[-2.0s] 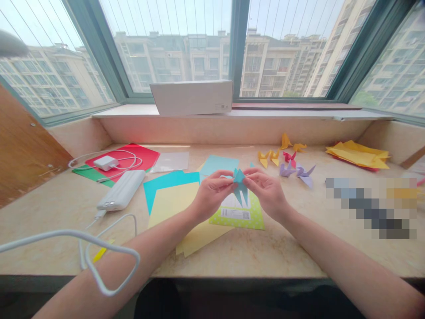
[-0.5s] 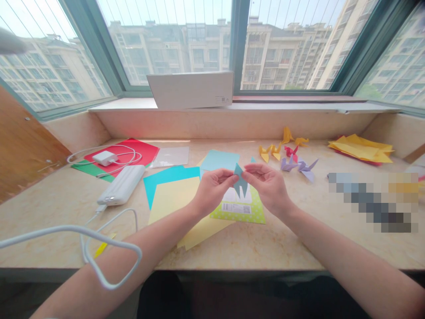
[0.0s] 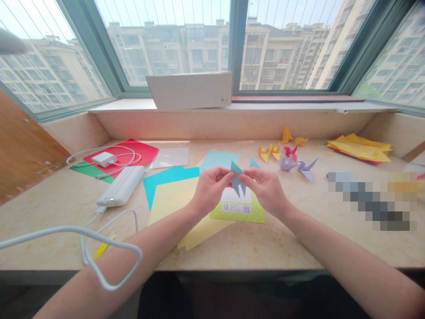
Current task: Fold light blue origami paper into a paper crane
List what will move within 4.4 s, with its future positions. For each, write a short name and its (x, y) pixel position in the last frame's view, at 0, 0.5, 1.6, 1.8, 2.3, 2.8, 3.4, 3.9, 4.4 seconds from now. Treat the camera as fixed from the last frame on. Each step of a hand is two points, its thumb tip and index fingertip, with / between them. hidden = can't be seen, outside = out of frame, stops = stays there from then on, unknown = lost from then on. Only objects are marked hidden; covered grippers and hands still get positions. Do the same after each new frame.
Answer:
light blue folded origami paper: (237, 178) (242, 183) (241, 179) (243, 180) (247, 181) (240, 176) (239, 177) (240, 176) (245, 183)
left hand: (238, 173)/(237, 177) (242, 178)/(241, 189) (245, 180)/(244, 184) (244, 179)/(243, 188) (238, 183)/(243, 176) (238, 177)/(238, 175) (243, 183)/(236, 179) (245, 187)/(238, 184) (247, 189)/(244, 179)
right hand: (239, 178)/(237, 177) (242, 176)/(240, 182) (242, 175)/(239, 179) (243, 175)/(240, 180) (246, 170)/(242, 174) (246, 172)/(241, 175) (243, 175)/(240, 174) (244, 176)/(241, 169) (246, 178)/(244, 172)

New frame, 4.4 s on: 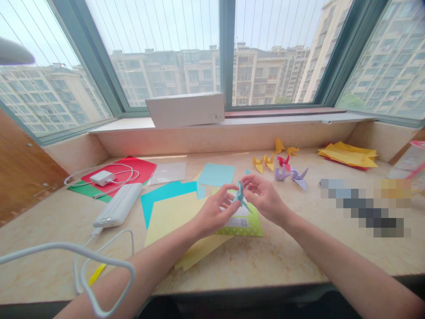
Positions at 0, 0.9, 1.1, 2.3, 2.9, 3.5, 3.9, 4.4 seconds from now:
light blue folded origami paper: (241, 196) (236, 201) (234, 203) (235, 202) (237, 204) (234, 205) (236, 204) (236, 200)
left hand: (243, 203)/(240, 192) (235, 197)/(238, 200) (234, 195)/(237, 199) (234, 193)/(239, 197) (237, 200)/(243, 199) (235, 197)/(243, 199) stops
right hand: (242, 191)/(240, 185) (236, 196)/(236, 196) (237, 199)/(230, 199) (239, 196)/(233, 192) (238, 194)/(239, 196) (237, 197)/(235, 197) (237, 194)/(237, 198) (236, 193)/(233, 187)

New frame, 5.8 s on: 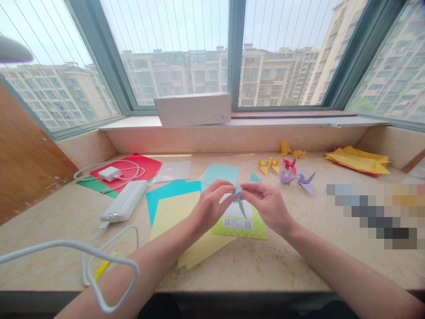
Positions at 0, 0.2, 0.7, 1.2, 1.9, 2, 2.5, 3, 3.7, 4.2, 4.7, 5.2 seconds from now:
light blue folded origami paper: (238, 198) (236, 200) (241, 204) (242, 204) (243, 207) (244, 208) (243, 207) (242, 208) (237, 209) (238, 207) (241, 207) (245, 211)
right hand: (241, 194)/(239, 189) (240, 196)/(239, 192) (242, 198)/(239, 197) (241, 198)/(236, 194) (242, 194)/(242, 195) (243, 194)/(241, 194) (241, 194)/(241, 196) (241, 194)/(242, 196) (239, 197)/(239, 197) (241, 194)/(243, 179) (242, 193)/(244, 190) (241, 197)/(239, 197)

